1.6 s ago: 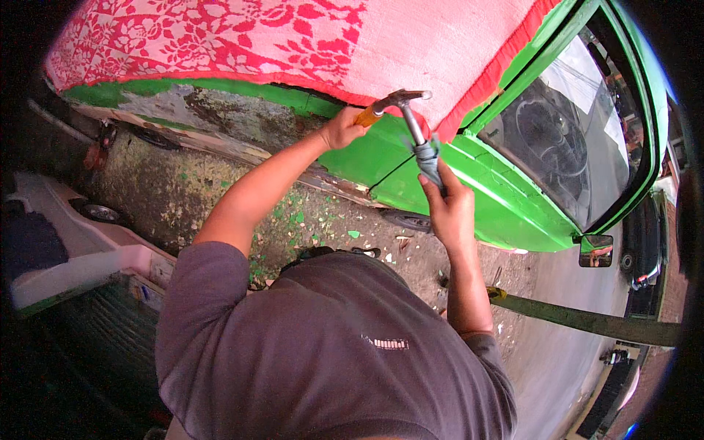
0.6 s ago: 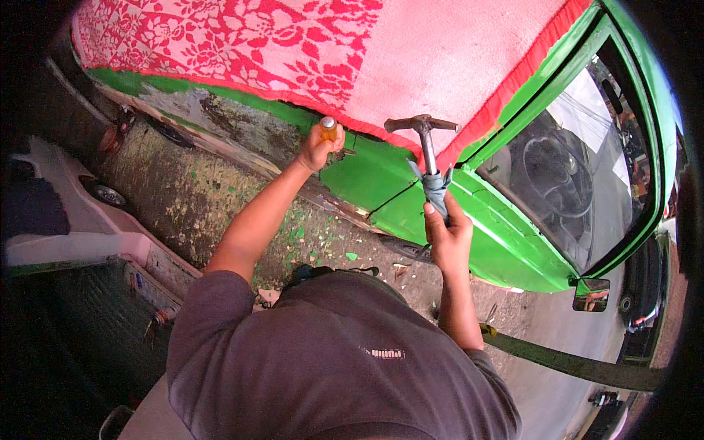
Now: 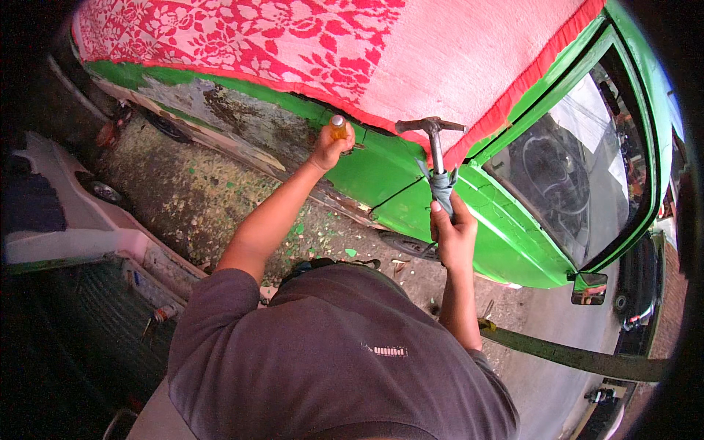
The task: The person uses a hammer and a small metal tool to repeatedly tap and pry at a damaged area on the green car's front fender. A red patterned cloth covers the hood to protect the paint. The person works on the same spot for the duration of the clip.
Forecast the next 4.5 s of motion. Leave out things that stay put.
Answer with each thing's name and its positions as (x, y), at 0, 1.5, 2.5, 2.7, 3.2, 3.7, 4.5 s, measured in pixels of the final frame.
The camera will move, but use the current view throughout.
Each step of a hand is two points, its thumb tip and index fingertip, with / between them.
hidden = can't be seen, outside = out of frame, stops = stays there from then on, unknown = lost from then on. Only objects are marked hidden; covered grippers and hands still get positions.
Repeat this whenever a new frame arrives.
metal hammer with grey-wrapped handle: (439, 173) (446, 172) (443, 175) (437, 173) (426, 178) (375, 160) (404, 154)
chisel with orange handle and metal cap: (338, 130) (373, 140) (337, 138) (337, 138) (333, 139) (347, 141) (348, 143)
left hand: (348, 142)/(345, 142) (374, 152)/(369, 152) (345, 149)/(346, 141) (347, 149)/(344, 144) (350, 148)/(339, 148) (363, 151)/(349, 150) (359, 156)/(347, 153)
right hand: (433, 203)/(438, 189) (441, 208)/(456, 192) (431, 204)/(439, 188) (426, 203)/(433, 187) (415, 208)/(421, 193) (370, 195)/(389, 171) (394, 192)/(411, 172)

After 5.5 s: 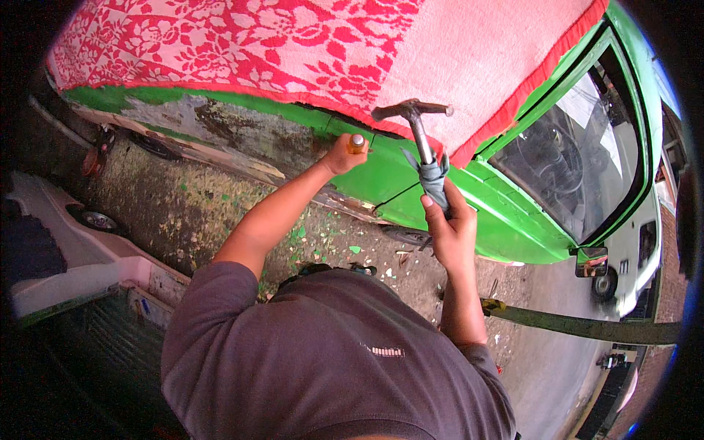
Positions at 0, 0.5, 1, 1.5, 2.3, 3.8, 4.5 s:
metal hammer with grey-wrapped handle: (428, 163) (420, 161) (415, 157) (424, 162) (412, 164) (431, 165) (361, 164)
chisel with orange handle and metal cap: (355, 146) (360, 147) (350, 145) (357, 142) (342, 146) (334, 150) (338, 178)
left hand: (367, 158)/(353, 156) (368, 157)/(356, 155) (362, 158)/(350, 157) (366, 155)/(355, 153) (359, 157)/(346, 157) (349, 158)/(338, 160) (351, 187)/(340, 189)
right hand: (423, 201)/(433, 183) (419, 195)/(432, 173) (414, 192)/(429, 172) (423, 195)/(437, 176) (411, 197)/(424, 177) (427, 198)/(439, 178) (374, 201)/(384, 174)

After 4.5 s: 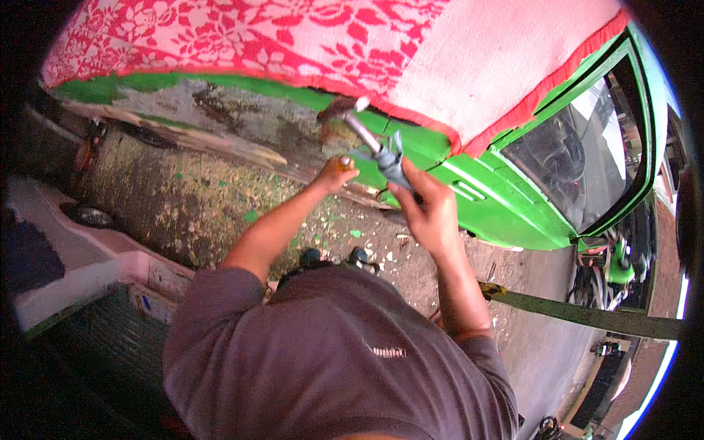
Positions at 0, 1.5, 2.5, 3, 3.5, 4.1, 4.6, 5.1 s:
metal hammer with grey-wrapped handle: (381, 153) (423, 188) (390, 180) (407, 178) (413, 168) (369, 199) (365, 221) (366, 212)
chisel with orange handle and metal cap: (345, 164) (332, 163) (348, 143) (344, 138) (325, 158) (336, 157) (337, 162) (338, 156)
left hand: (359, 173)/(347, 175) (344, 167)/(346, 160) (358, 156)/(357, 147) (351, 149)/(350, 143) (344, 163)/(343, 157) (354, 162)/(353, 154) (351, 166)/(351, 159) (352, 160)/(352, 153)
right hand: (394, 191)/(404, 164) (418, 219)/(429, 202) (401, 213)/(408, 189) (413, 210)/(421, 188) (420, 200)/(426, 181) (385, 219)/(396, 206) (374, 237)/(385, 217) (374, 235)/(384, 217)

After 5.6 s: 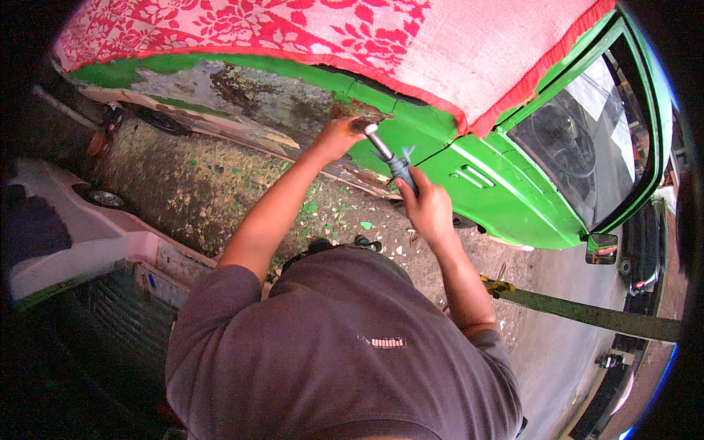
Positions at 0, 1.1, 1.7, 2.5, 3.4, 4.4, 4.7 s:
metal hammer with grey-wrapped handle: (392, 159) (405, 145) (431, 148) (418, 152) (404, 152) (405, 145) (406, 138)
right hand: (398, 181)/(408, 169) (411, 166)/(418, 160) (433, 171)/(431, 167) (425, 173)/(422, 170) (405, 178)/(415, 165) (400, 166)/(410, 156) (404, 162)/(411, 155)

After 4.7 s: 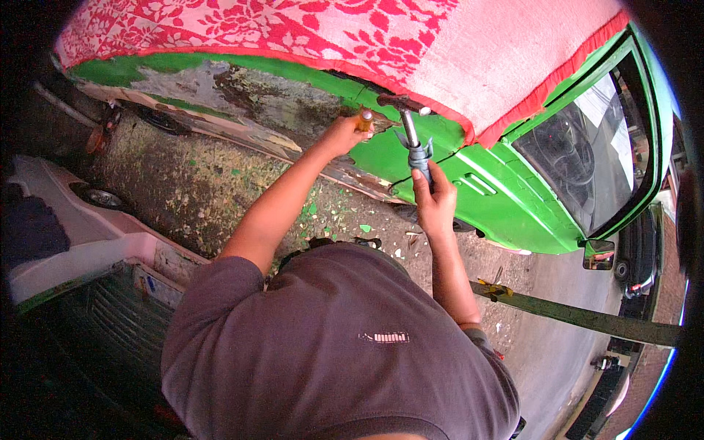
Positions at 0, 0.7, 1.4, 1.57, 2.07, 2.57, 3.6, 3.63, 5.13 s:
metal hammer with grey-wrapped handle: (415, 147) (403, 149) (421, 163) (425, 169) (426, 172) (418, 167) (423, 153) (421, 153) (407, 152)
chisel with orange handle and metal cap: (364, 121) (357, 119) (343, 120) (340, 121) (337, 130) (353, 130) (374, 127) (373, 125) (363, 126)
left hand: (371, 135)/(369, 129) (366, 133)/(364, 128) (359, 131)/(355, 128) (354, 132)/(351, 128) (353, 137)/(353, 132) (365, 141)/(363, 134) (375, 141)/(373, 132) (374, 140)/(372, 131) (368, 137)/(363, 128)
right hand: (413, 172)/(419, 164) (402, 173)/(409, 165) (420, 185)/(420, 179) (424, 192)/(424, 186) (426, 194)/(425, 189) (418, 189)/(418, 180) (420, 177)/(424, 169) (419, 176)/(423, 168) (409, 172)/(414, 165)

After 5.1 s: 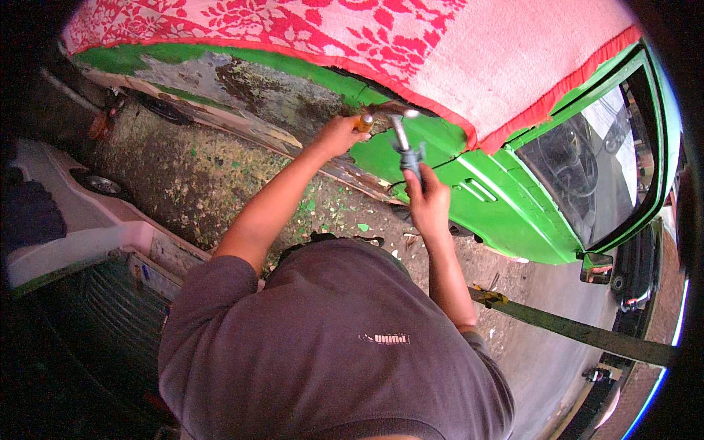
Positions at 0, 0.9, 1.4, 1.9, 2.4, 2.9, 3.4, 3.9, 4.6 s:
metal hammer with grey-wrapped handle: (406, 153) (410, 164) (423, 158) (420, 167) (405, 165) (413, 168) (432, 172) (435, 176) (395, 163)
chisel with orange handle and metal cap: (363, 124) (344, 145) (351, 127) (366, 130) (368, 131) (363, 134) (346, 156) (355, 128) (364, 126)
left hand: (368, 136)/(363, 126) (354, 150)/(352, 140) (362, 138)/(360, 130) (373, 142)/(371, 132) (374, 141)/(372, 132) (370, 144)/(367, 136) (354, 159)/(357, 150) (362, 140)/(361, 131) (369, 139)/(367, 128)
right hand: (407, 173)/(413, 166) (410, 184)/(414, 181) (420, 178)/(420, 178) (412, 187)/(417, 181) (409, 184)/(417, 180) (410, 188)/(419, 183) (428, 191)/(427, 188) (431, 196)/(429, 193) (396, 184)/(407, 180)

